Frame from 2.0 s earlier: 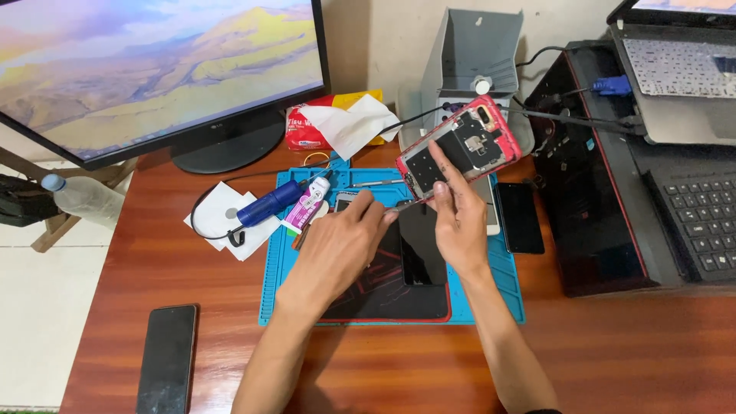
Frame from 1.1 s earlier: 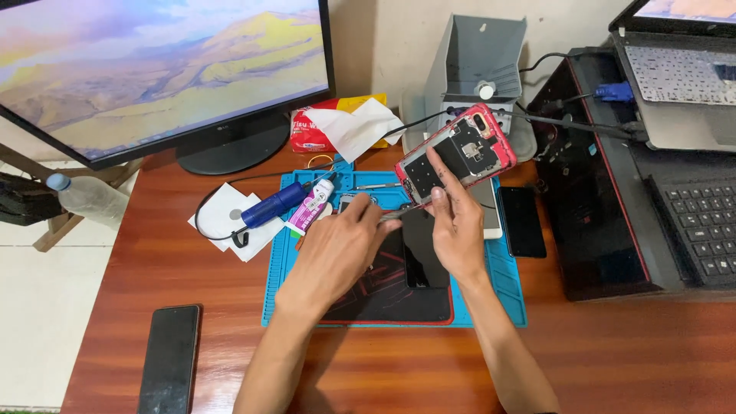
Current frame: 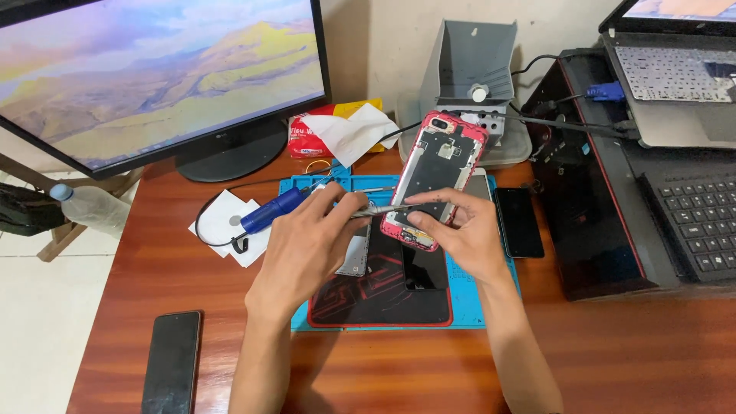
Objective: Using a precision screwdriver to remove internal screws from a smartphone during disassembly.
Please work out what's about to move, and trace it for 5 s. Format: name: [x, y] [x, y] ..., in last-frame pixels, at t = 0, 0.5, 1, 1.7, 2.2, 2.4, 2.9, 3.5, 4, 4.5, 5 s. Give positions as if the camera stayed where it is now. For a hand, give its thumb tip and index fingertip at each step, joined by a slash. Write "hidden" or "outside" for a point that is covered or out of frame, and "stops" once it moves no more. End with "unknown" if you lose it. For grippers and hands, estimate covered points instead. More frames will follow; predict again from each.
opened red smartphone: [435, 181] [435, 182] [436, 179] [460, 169] [457, 172] [453, 173] [470, 162] [464, 165] [462, 166] [474, 162] [447, 177]
left hand: [366, 216]/[368, 209] [375, 219]/[375, 220] [377, 219]/[382, 220] [357, 221]/[362, 220] [369, 224]/[374, 221] [367, 225]/[368, 224] [357, 222]/[354, 227] [353, 226]/[352, 224] [363, 226]/[357, 207] [360, 216]/[349, 211] [374, 220]/[371, 224]
right hand: [410, 218]/[411, 200] [410, 216]/[409, 206] [417, 205]/[413, 198] [432, 204]/[435, 198] [423, 208]/[426, 202] [419, 208]/[421, 200] [423, 206]/[437, 165] [423, 204]/[425, 175] [424, 203]/[424, 174] [431, 200]/[436, 172] [409, 226]/[416, 202]

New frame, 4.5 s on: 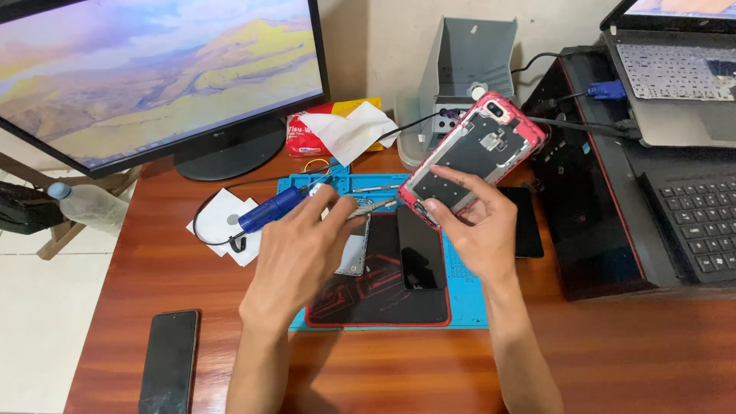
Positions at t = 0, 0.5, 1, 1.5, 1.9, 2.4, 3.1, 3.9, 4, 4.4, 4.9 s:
opened red smartphone: [473, 161] [446, 176] [440, 178] [461, 170] [458, 172] [452, 171] [464, 164] [460, 164] [461, 165] [463, 165] [452, 166]
silver precision screwdriver: [361, 210] [379, 217] [378, 217] [372, 217] [373, 217] [361, 216] [371, 218] stops
left hand: [357, 215]/[346, 210] [371, 220]/[368, 224] [373, 220]/[373, 222] [359, 221]/[360, 226] [359, 221]/[362, 224] [359, 221]/[356, 222] [367, 225]/[365, 224] [343, 225]/[363, 212] [386, 235]/[356, 204] [375, 223]/[355, 222] [376, 224]/[358, 220]
right hand: [429, 199]/[434, 170] [407, 226]/[413, 202] [411, 214]/[411, 207] [420, 211]/[426, 200] [412, 210]/[419, 204] [412, 204]/[424, 166] [422, 200]/[435, 158] [425, 198]/[432, 161] [425, 199]/[432, 160] [427, 199]/[433, 161] [422, 200]/[426, 160]

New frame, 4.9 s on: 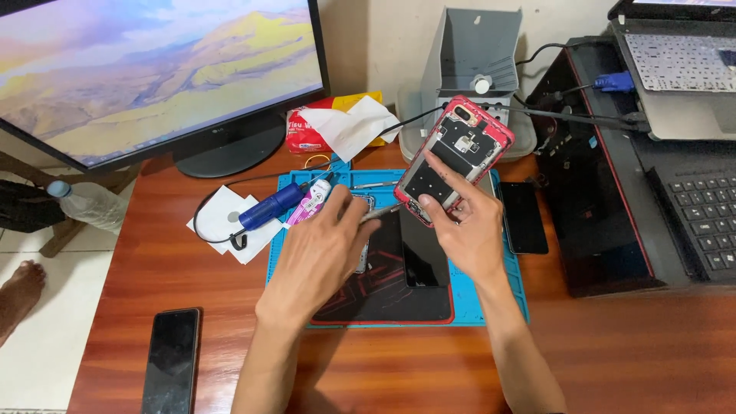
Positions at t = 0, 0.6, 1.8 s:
opened red smartphone: [454, 162] [428, 181] [410, 193]
silver precision screwdriver: [371, 215] [311, 235] hidden
left hand: [376, 222]/[358, 218] [313, 219]/[308, 216] [325, 219]/[323, 224]
right hand: [423, 197]/[427, 155] [417, 217]/[480, 121] [415, 200]/[419, 165]

